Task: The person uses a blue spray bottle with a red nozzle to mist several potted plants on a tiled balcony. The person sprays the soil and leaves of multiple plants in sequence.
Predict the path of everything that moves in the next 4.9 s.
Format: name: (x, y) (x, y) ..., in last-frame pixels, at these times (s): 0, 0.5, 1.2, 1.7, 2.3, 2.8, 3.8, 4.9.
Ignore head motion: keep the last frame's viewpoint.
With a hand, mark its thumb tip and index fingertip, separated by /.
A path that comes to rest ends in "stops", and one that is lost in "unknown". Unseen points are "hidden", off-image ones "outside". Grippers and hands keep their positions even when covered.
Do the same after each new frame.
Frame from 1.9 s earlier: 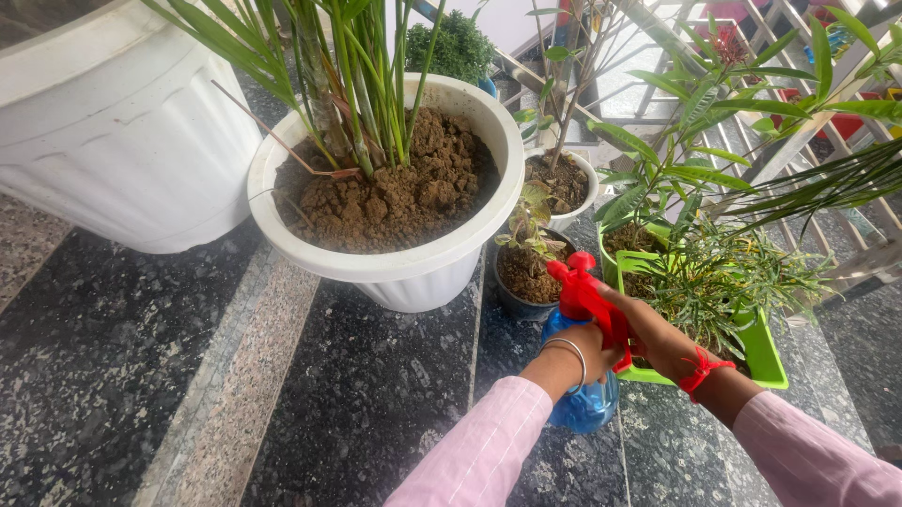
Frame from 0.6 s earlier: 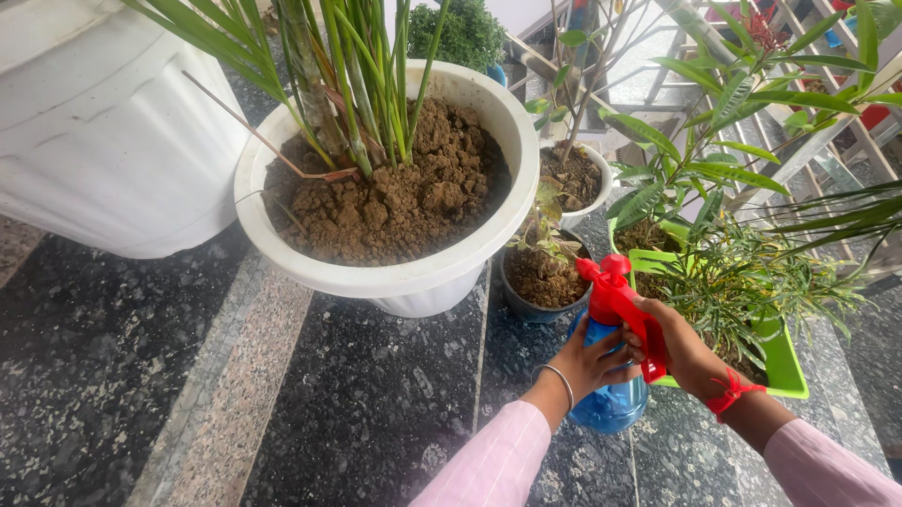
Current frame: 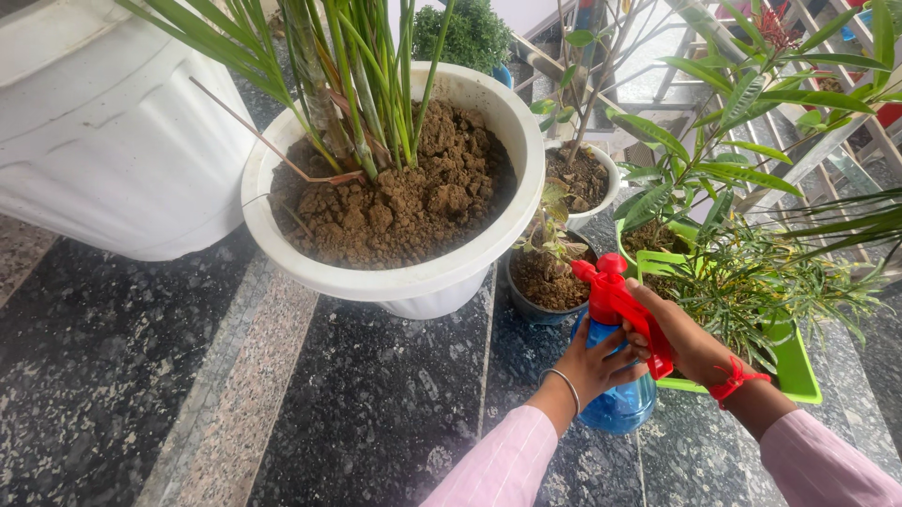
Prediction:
right hand: (635, 283)/(631, 328) (635, 291)/(626, 321) (626, 292)/(616, 321) stops

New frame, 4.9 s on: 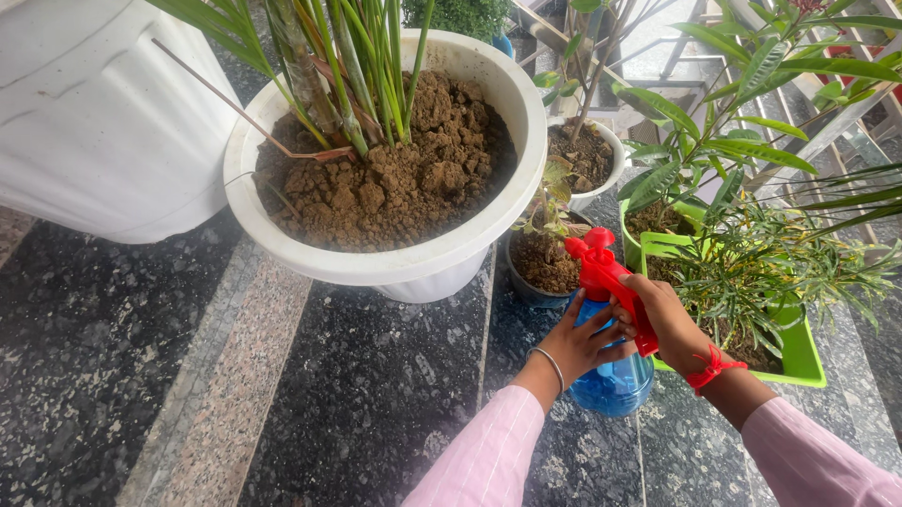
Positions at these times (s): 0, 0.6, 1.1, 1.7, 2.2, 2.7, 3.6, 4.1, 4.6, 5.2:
left hand: (596, 351)/(635, 342) (598, 353)/(637, 339) (604, 360)/(637, 343) (605, 365)/(637, 345) (599, 365)/(635, 344) (606, 365)/(639, 346) (617, 365)/(647, 343) (612, 368)/(642, 347) (609, 368)/(647, 340) (594, 372)/(643, 346)
right hand: (627, 278)/(617, 301) (633, 266)/(621, 297) (634, 266)/(623, 304) (631, 271)/(622, 304) (629, 275)/(623, 308) (636, 273)/(625, 310) (642, 267)/(632, 307) (636, 278)/(628, 314) stops

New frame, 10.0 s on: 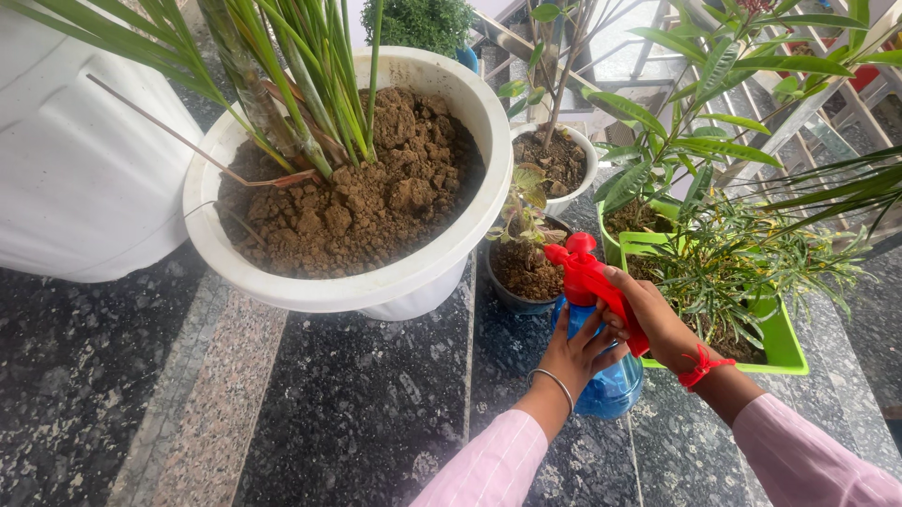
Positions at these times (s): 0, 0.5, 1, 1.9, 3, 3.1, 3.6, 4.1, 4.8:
left hand: (580, 366)/(627, 340) (585, 364)/(630, 340) (586, 362)/(632, 340) (580, 361)/(628, 338) (580, 364)/(627, 337) (582, 364)/(627, 337) (581, 365)/(629, 340) (583, 370)/(612, 350) (559, 368)/(566, 363)
right hand: (612, 267)/(604, 307) (613, 270)/(604, 307) (616, 281)/(607, 307) (611, 263)/(602, 305) (611, 279)/(605, 305) (611, 279)/(604, 305) (612, 275)/(604, 307) (594, 281)/(586, 315) (600, 297)/(587, 326)

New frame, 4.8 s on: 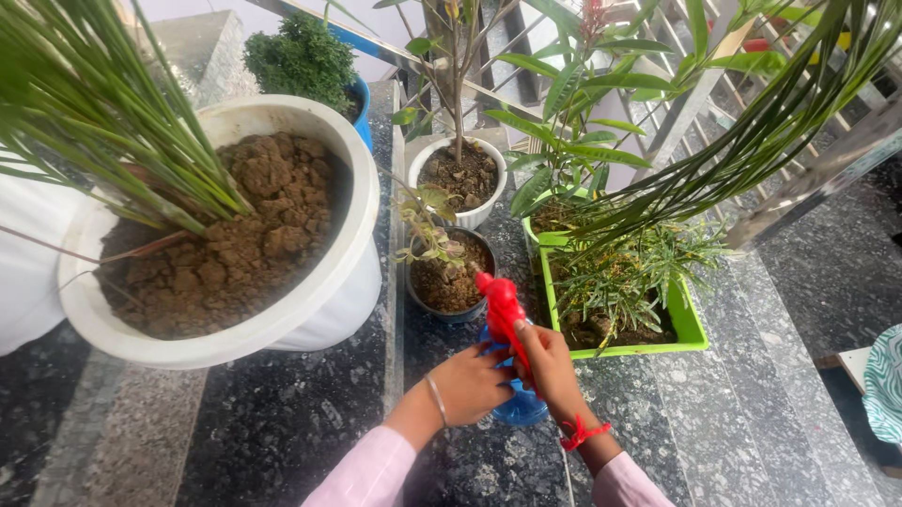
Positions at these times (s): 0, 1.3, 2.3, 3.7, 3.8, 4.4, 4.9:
blue spray bottle with red nozzle: (510, 352) (559, 382) (549, 384) (552, 392) (564, 394) (555, 383) (555, 379)
left hand: (493, 398)/(501, 392) (566, 294)/(556, 273) (609, 282)/(600, 227) (587, 360)/(577, 394) (603, 386)/(610, 364) (587, 377)/(576, 374) (591, 374)/(585, 363)
right hand: (521, 323)/(515, 352) (578, 364)/(553, 388) (578, 363)/(552, 385) (598, 389)/(593, 373) (570, 386)/(565, 363) (554, 356)/(558, 349) (553, 350)/(558, 347)

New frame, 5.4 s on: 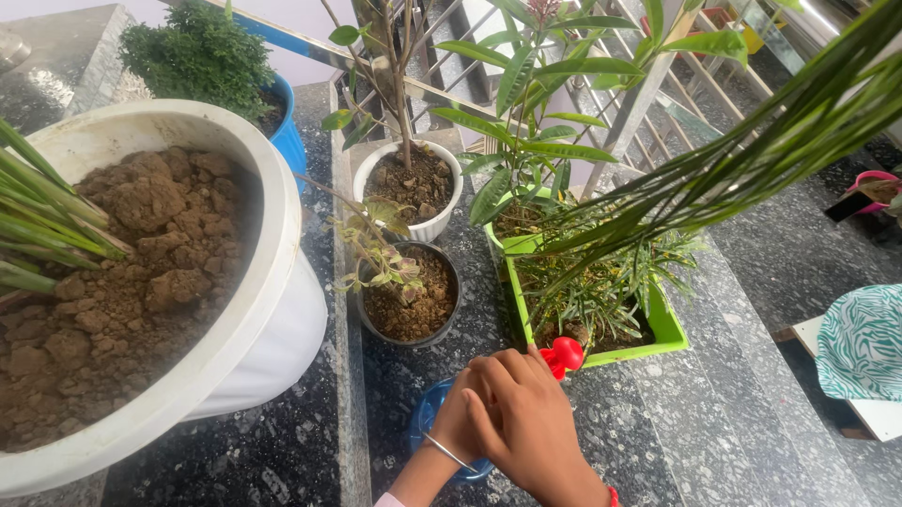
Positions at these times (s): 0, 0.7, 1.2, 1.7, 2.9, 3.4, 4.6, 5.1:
blue spray bottle with red nozzle: (482, 408) (492, 414) (490, 408) (486, 403) (503, 404) (497, 399) (486, 397) (489, 399)
left hand: (525, 398)/(517, 388) (535, 393)/(532, 380) (524, 363)/(501, 401) (508, 349)/(500, 393) (521, 337)/(521, 376) (513, 333)/(506, 378) (514, 345)/(506, 384) (528, 339)/(522, 381)
right hand: (471, 398)/(473, 368) (491, 406)/(498, 369) (481, 415)/(499, 348) (482, 424)/(517, 349) (523, 408)/(545, 347) (554, 387)/(569, 342) (513, 395)/(516, 332) (523, 391)/(531, 325)

